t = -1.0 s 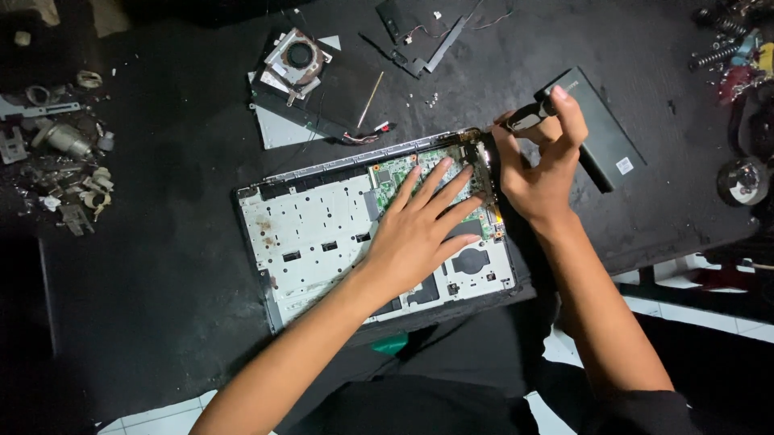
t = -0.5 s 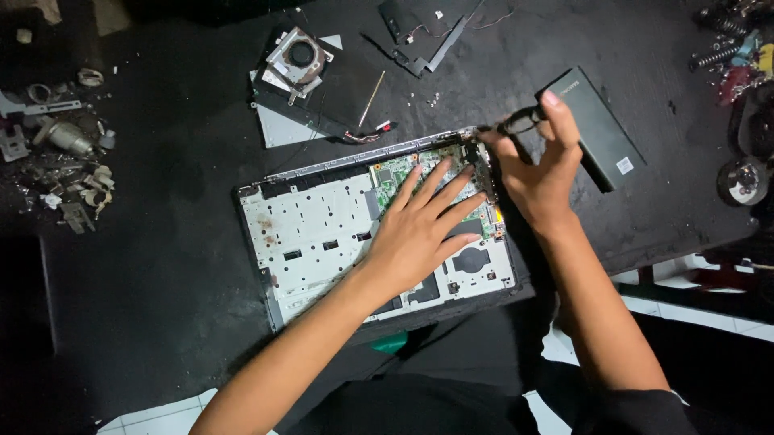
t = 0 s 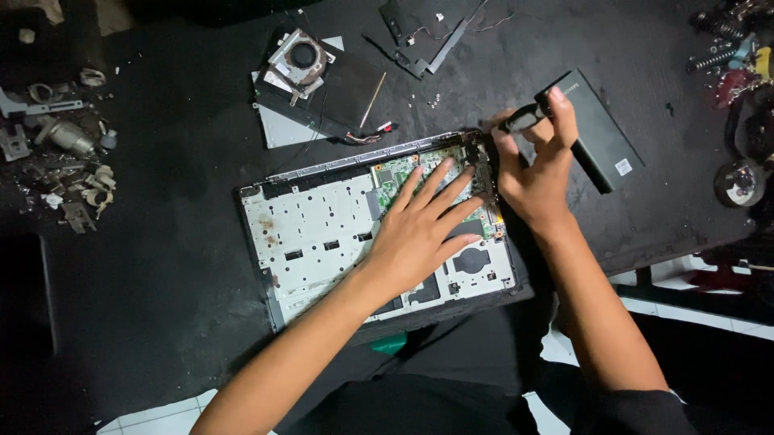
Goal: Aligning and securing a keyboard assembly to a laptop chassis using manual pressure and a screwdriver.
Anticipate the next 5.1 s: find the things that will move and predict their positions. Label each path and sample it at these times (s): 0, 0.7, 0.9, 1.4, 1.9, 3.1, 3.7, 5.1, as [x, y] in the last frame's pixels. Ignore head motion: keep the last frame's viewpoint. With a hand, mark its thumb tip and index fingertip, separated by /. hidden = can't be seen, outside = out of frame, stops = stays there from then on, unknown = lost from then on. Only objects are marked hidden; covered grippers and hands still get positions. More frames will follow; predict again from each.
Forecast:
black and grey screwdriver: [521, 118] [517, 120] [519, 122] [515, 124] [519, 120] [452, 60] [493, 130] [481, 186]
left hand: [479, 238]/[479, 201] [481, 237]/[476, 203] [479, 236]/[481, 199] [480, 237]/[480, 200] [481, 237]/[476, 203] [472, 238]/[474, 201] [435, 192]/[418, 155] [422, 181]/[414, 179]
right hand: [493, 128]/[554, 86] [487, 131]/[544, 89] [485, 133]/[551, 90] [492, 129]/[542, 90] [496, 132]/[547, 92] [426, 77]/[472, 28] [485, 131]/[558, 97] [453, 186]/[551, 172]

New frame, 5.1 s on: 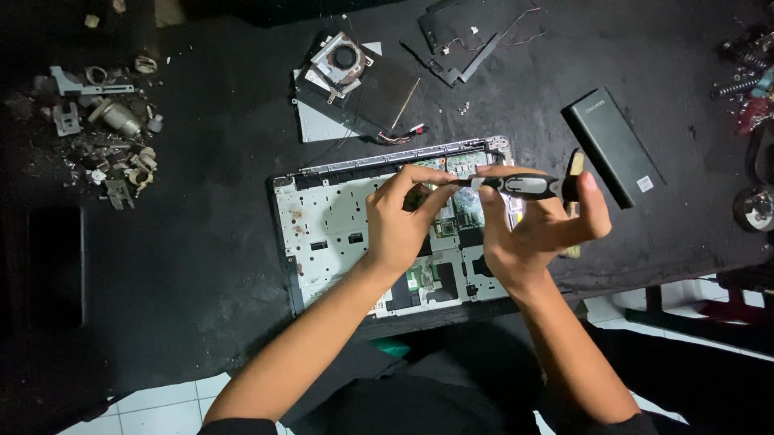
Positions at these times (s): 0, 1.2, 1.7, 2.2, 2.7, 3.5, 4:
black and grey screwdriver: [514, 185] [435, 139] [438, 147] [422, 156] [423, 150] stops
left hand: [455, 178]/[447, 176] [496, 244]/[490, 199] [494, 237]/[482, 208] [486, 238]/[477, 218] [492, 235]/[481, 214] [493, 232]/[472, 233] [490, 234]/[472, 227]
right hand: [486, 184]/[586, 172] [423, 159]/[459, 105] [434, 167]/[466, 127] [421, 170]/[435, 130] [417, 167]/[433, 123] [403, 171]/[423, 119] [411, 172]/[438, 121]

